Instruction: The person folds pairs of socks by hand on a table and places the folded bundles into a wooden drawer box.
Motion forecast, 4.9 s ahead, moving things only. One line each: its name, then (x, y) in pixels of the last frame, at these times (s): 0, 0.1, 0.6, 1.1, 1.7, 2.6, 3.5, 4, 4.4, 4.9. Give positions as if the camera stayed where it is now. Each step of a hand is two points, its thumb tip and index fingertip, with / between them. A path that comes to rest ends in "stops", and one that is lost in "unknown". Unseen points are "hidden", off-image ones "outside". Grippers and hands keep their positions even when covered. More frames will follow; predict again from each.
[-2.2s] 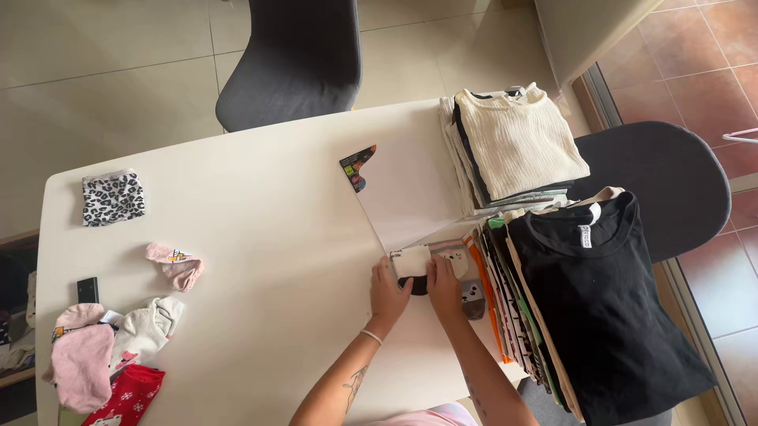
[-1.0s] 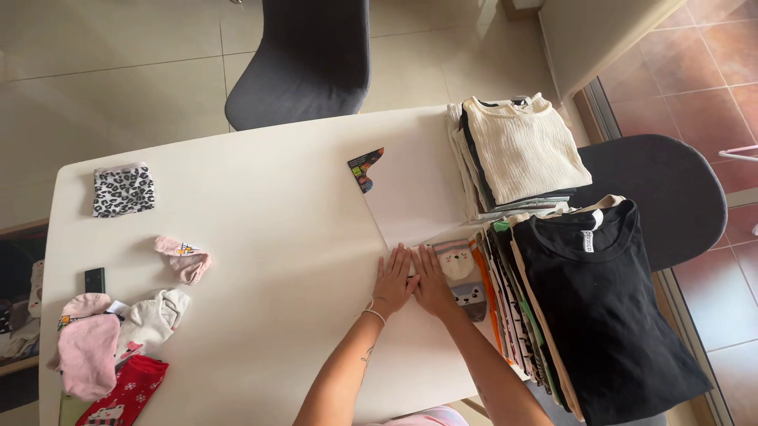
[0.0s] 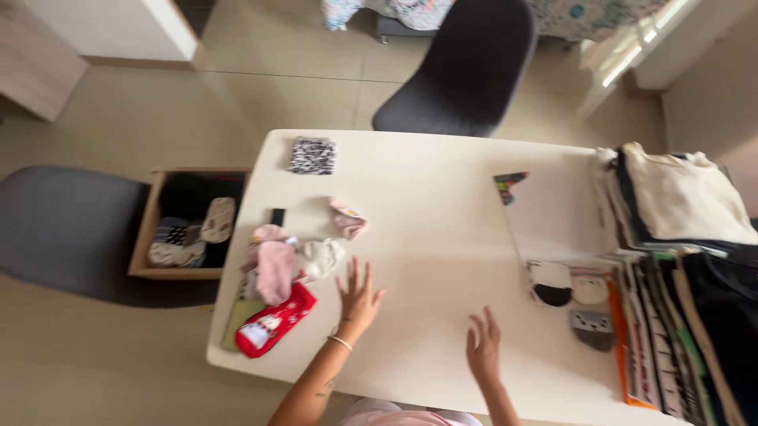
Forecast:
white sock with pink stripes: hidden hidden hidden (318, 233) (358, 261) (384, 329) (391, 315) (418, 323) (434, 306) (469, 304)
white sock with pink stripes: hidden hidden hidden (319, 236) (344, 293) (328, 274) stops
white sock with pink motif: (317, 260) (317, 260) (317, 260) (312, 237) (337, 296) hidden hidden hidden hidden hidden
left hand: (384, 291)/(369, 261) (335, 290)/(333, 261) (305, 278)/(290, 246) (313, 249)/(311, 247) (349, 273)/(341, 286) (390, 329)/(387, 302) (393, 309)/(408, 307) (416, 336)/(418, 324) (429, 305)/(430, 296) (459, 285)/(455, 292)
right hand: (472, 328)/(470, 314) (444, 334)/(441, 321) (397, 320)/(391, 309) (375, 323)/(367, 315) (353, 289)/(364, 271) (394, 336)/(382, 325) (413, 303)/(414, 300) (464, 307)/(470, 298) (468, 328)/(464, 295) (477, 291)/(472, 292)

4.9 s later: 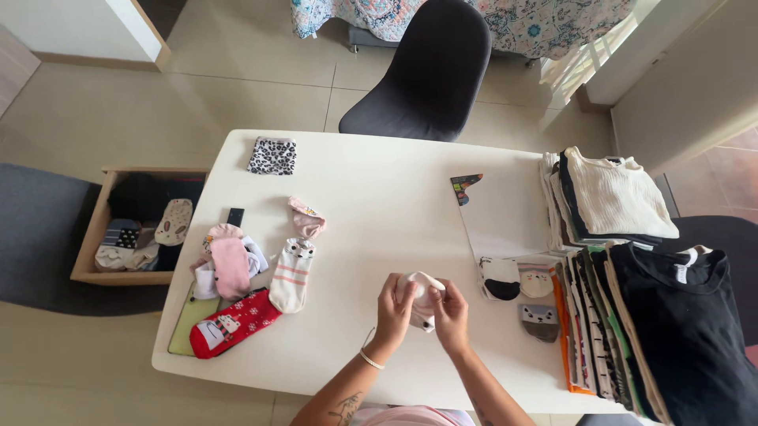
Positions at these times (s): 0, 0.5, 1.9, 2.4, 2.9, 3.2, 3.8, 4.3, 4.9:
white sock with pink stripes: (422, 299) (469, 374) (317, 292) (331, 287) (329, 282) (322, 281) stops
white sock with pink stripes: (291, 276) (291, 276) (291, 276) (291, 276) (291, 276) (286, 277) (293, 277) (352, 308) (343, 303)
left hand: (413, 282)/(410, 290) (431, 295)/(431, 297) (376, 317)/(362, 279) (381, 320)/(387, 302) (374, 341)/(374, 290) (316, 278)/(309, 256) (290, 268)/(268, 250) (345, 317)/(363, 307) (353, 301)/(347, 297)
right hand: (432, 288)/(428, 289) (447, 295)/(441, 299) (397, 312)/(393, 316) (394, 325)/(388, 311) (372, 338)/(393, 299) (394, 317)/(401, 292) (391, 306)/(390, 288) (349, 318)/(350, 298) (361, 315)/(368, 308)

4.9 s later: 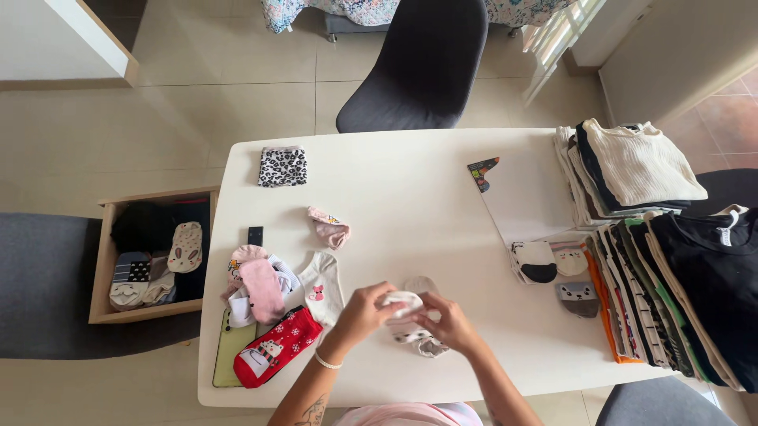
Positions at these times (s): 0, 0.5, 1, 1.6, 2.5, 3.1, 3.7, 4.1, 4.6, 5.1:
white sock with pink stripes: (425, 319) hidden hidden hidden (425, 318) (425, 318) (426, 327) (432, 327) (452, 312) (468, 332)
white sock with pink stripes: (403, 312) (413, 320) (424, 314) (423, 326) (423, 325) (422, 323) (424, 330) (430, 330) (447, 314) (462, 333)
left hand: (404, 306)/(397, 302) (389, 285)/(397, 291) (426, 309)/(415, 277) (426, 345)/(416, 304) (415, 334)/(419, 307) (421, 335)/(414, 284) (409, 339)/(408, 329) (433, 329)/(433, 326) (447, 325)/(448, 317) (462, 325)/(458, 324)
right hand: (412, 318)/(416, 309) (434, 292)/(422, 289) (440, 289)/(434, 303) (433, 318)/(429, 314) (430, 321)/(425, 307) (415, 329)/(428, 286) (426, 346)/(442, 320) (442, 335)/(457, 311) (447, 335)/(454, 310) (462, 340)/(469, 350)

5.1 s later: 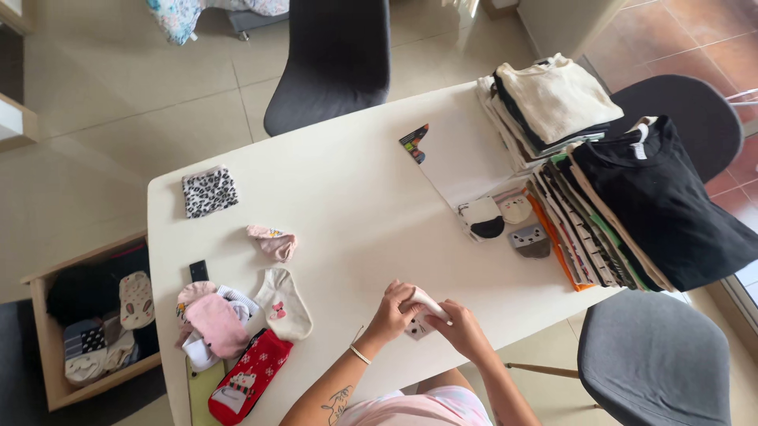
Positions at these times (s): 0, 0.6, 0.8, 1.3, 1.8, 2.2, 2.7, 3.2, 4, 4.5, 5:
white sock with pink stripes: (425, 311) (522, 266) (526, 259) (542, 254) (535, 250) (534, 242) (523, 242) stops
white sock with pink stripes: (425, 311) (522, 266) (526, 259) (542, 254) (535, 250) (534, 242) (523, 242) stops
folded cream animal-face socks: (514, 207) (514, 207) (514, 207) (514, 207) (514, 207) (514, 207) (514, 207) (514, 207) (513, 208) (513, 212) (516, 251)
left hand: (423, 303)/(419, 304) (497, 287)/(481, 260) (501, 274)/(505, 282) (491, 269)/(496, 253) (495, 256)/(479, 257) (500, 270)/(486, 254) (496, 274)/(486, 253) (496, 274)/(485, 253) (499, 277)/(493, 258) (494, 270)/(485, 255) (510, 255)/(512, 238)
right hand: (428, 317)/(437, 324) (491, 287)/(516, 278) (485, 299)/(487, 275) (516, 259)/(504, 253) (505, 271)/(502, 265) (509, 263)/(518, 253) (498, 276)/(496, 252) (500, 276)/(504, 250) (520, 208)/(531, 203) (507, 212)/(519, 198) (522, 237)/(513, 237)

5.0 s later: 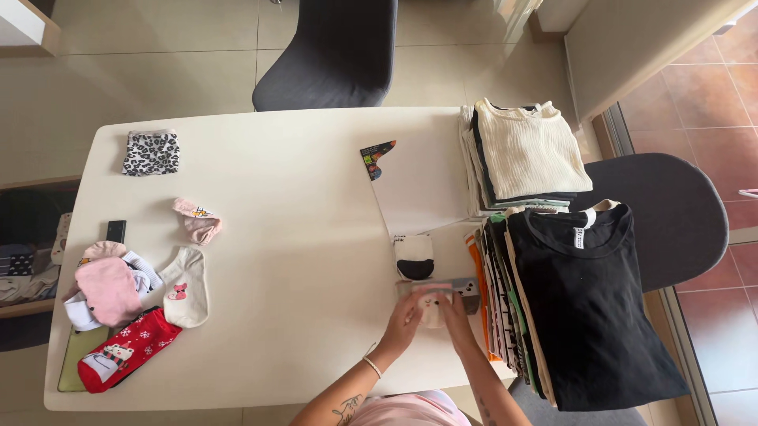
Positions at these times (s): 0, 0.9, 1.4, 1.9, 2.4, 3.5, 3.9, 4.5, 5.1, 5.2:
folded cream animal-face socks: (432, 303) (417, 307) (412, 302) stops
white sock with pink motif: (185, 288) (185, 288) (185, 288) (185, 288) (185, 288) (223, 341) (234, 339) (234, 339) (204, 296) (196, 276)
pink cartoon sock: (198, 220) (198, 220) (198, 220) (198, 220) (198, 220) (198, 220) (198, 220) (250, 248) (215, 277) (210, 256)
pink cartoon sock: (103, 251) (103, 251) (103, 251) (103, 251) (103, 251) (103, 251) (103, 251) outside outside outside
left hand: (420, 307)/(429, 289) (408, 312)/(401, 285) (388, 315)/(384, 296) (368, 326)/(363, 306) (260, 308)/(234, 291) (167, 329)/(162, 320) (82, 282)/(72, 282) (15, 283)/(7, 278) outside outside
right hand: (442, 291)/(438, 285) (428, 299)/(434, 297) (407, 314)/(403, 295) (400, 320)/(395, 300) (384, 324)/(386, 300) (238, 311)/(229, 300) (209, 268)/(192, 250) (255, 274)/(260, 264) (228, 301)/(215, 283) (222, 281)/(210, 265)

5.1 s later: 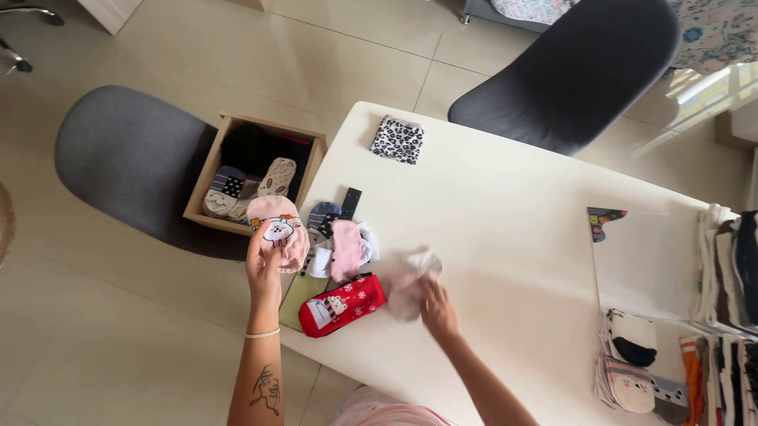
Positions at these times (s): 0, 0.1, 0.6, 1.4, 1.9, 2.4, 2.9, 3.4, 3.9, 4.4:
white sock with pink motif: (410, 288) (408, 267) stops
pink cartoon sock: (419, 273) (419, 251) (451, 269) (480, 344) (470, 347) (484, 361) (495, 355) (485, 352) (481, 337) (487, 335)
pink cartoon sock: (278, 232) (269, 237) (400, 306) (436, 324) (431, 332) stops
left hand: (281, 251)/(270, 222) (273, 257)/(260, 228) (393, 312)/(401, 286) (429, 342)/(439, 335) (460, 349)/(451, 329) (500, 369)/(492, 349) (491, 335)/(486, 350) (464, 344)/(471, 319) (474, 343)/(479, 315) (426, 328)/(419, 324)
right hand: (424, 300)/(421, 280) (423, 279)/(420, 261) (464, 272)/(457, 265) (488, 365)/(495, 363) (478, 357)/(489, 344) (490, 351)/(483, 352) (503, 342)/(500, 341) (504, 357)/(515, 343) (470, 357)/(481, 332) (448, 349)/(452, 339)

